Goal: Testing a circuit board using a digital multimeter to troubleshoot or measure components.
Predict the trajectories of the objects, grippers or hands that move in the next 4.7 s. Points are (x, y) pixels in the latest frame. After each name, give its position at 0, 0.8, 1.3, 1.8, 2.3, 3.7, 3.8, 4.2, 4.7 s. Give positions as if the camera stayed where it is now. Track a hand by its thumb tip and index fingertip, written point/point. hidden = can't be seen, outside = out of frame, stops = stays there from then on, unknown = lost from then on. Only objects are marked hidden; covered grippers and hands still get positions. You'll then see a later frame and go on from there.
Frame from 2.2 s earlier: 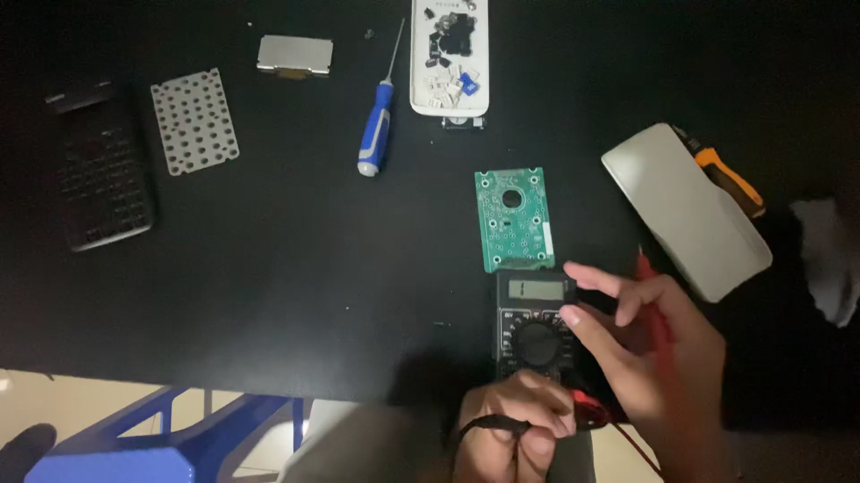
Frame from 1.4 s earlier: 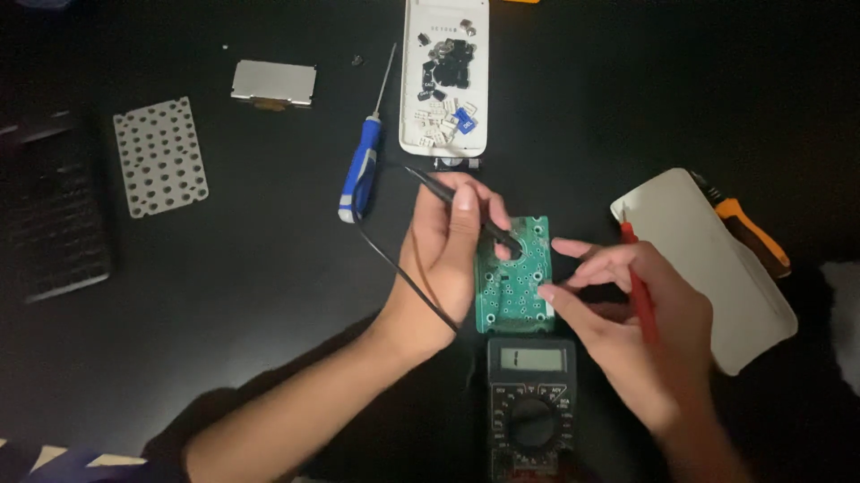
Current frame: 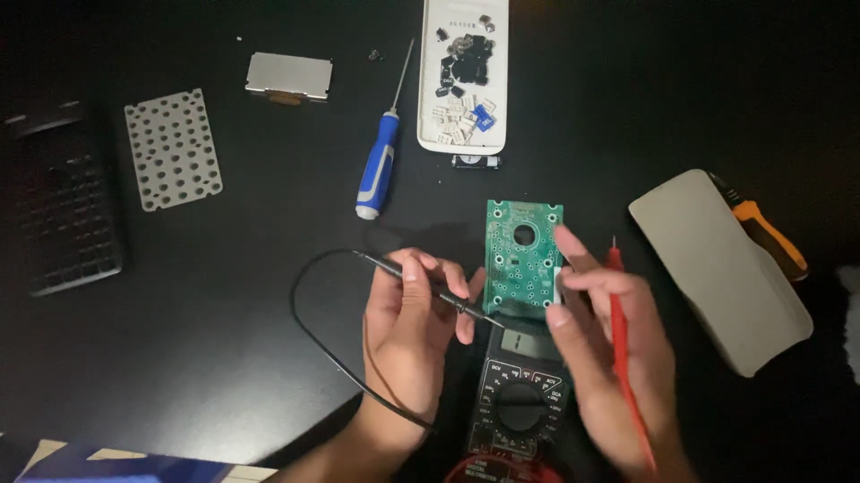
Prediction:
black test probe: (437, 290) (443, 151) (433, 144) (437, 144) (437, 144) (446, 140) stops
red test probe: (619, 319) (628, 185) stops
left hand: (411, 265)/(436, 272) (471, 157)/(469, 142) (473, 152)/(448, 125) (469, 150)/(456, 124) (469, 151)/(453, 122) (483, 154)/(464, 132) stops
right hand: (549, 314)/(558, 287) (626, 164)/(584, 194) (621, 162)/(585, 204) (615, 164)/(581, 204) stops

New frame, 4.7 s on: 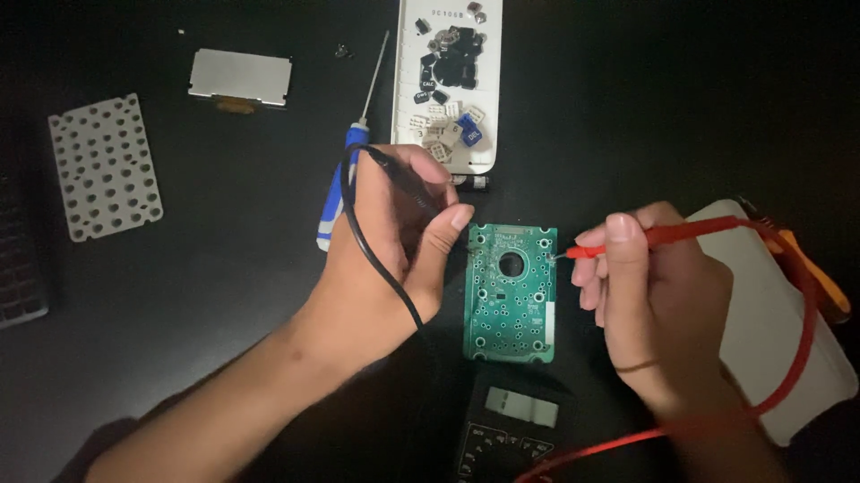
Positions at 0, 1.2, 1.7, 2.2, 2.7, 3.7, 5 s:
black test probe: (413, 186) (410, 191) (410, 191) (408, 194) (406, 198) (379, 227) outside
red test probe: (646, 239) (642, 239) (641, 241) (639, 242) (637, 248) (672, 270) outside
left hand: (462, 210)/(442, 182) (457, 215)/(435, 191) (458, 214)/(437, 189) (455, 217)/(438, 188) (455, 223)/(439, 192) (436, 245)/(409, 212) outside
right hand: (623, 213)/(585, 249) (620, 212)/(588, 245) (616, 213)/(581, 251) (612, 215)/(582, 257) (602, 221)/(578, 259) (655, 242)/(610, 273) outside

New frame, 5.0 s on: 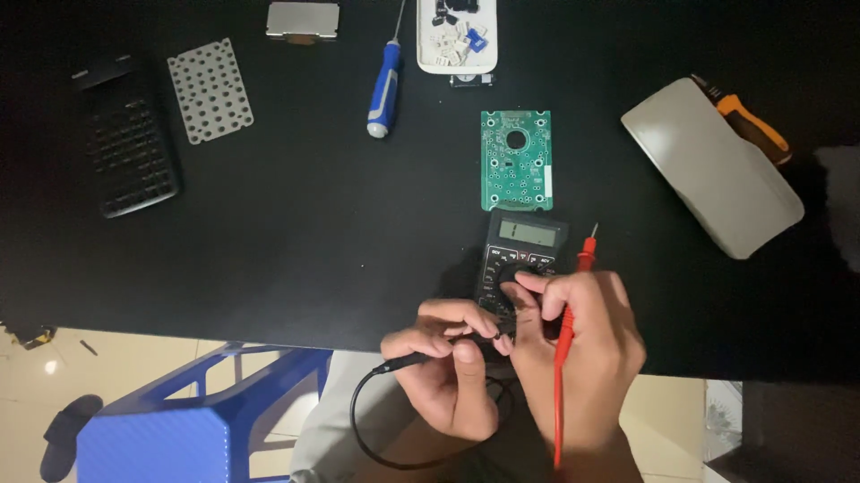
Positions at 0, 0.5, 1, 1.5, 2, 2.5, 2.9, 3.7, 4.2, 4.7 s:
black test probe: (446, 349) (446, 346) (381, 173) (431, 49) stops
red test probe: (574, 302) (572, 302) (763, 164) (614, 53) (618, 73) (614, 71) (614, 78) stops
left hand: (461, 341)/(444, 349) (462, 339)/(445, 346) (407, 171)/(381, 160) (465, 41)/(447, 31) (459, 52)/(441, 50) stops
right hand: (526, 287)/(549, 322) (528, 284)/(543, 316) (791, 155)/(761, 111) (631, 13)/(579, 77) (611, 39)/(576, 106) (601, 39)/(572, 103) (599, 46)/(569, 104) stops

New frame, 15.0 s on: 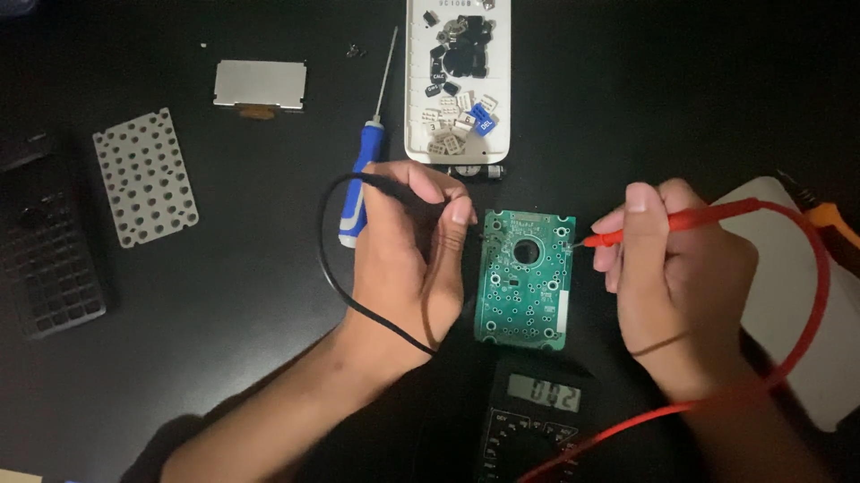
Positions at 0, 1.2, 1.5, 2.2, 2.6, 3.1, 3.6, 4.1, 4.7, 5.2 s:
black digital multimeter: (533, 425) (533, 425) (533, 425) (533, 425) (533, 425) (533, 425) (533, 425) (533, 425) (505, 426) (509, 430)
black test probe: (421, 203) (420, 201) (419, 200) (421, 201) (421, 200) (421, 203) (360, 286) outside outside outside
red test probe: (666, 224) (667, 222) (667, 220) (667, 221) (667, 220) (664, 222) (740, 311) outside outside outside
left hand: (457, 203)/(431, 197) (460, 202)/(434, 196) (459, 200)/(435, 193) (461, 200)/(437, 195) (461, 201)/(437, 195) (459, 200)/(435, 198) (398, 274)/(358, 273) outside outside outside
right hand: (646, 185)/(605, 238) (648, 182)/(603, 233) (647, 180)/(601, 235) (646, 185)/(604, 235) (641, 181)/(603, 235) (630, 190)/(601, 230) (731, 285)/(642, 251) outside (485, 479)/outside outside

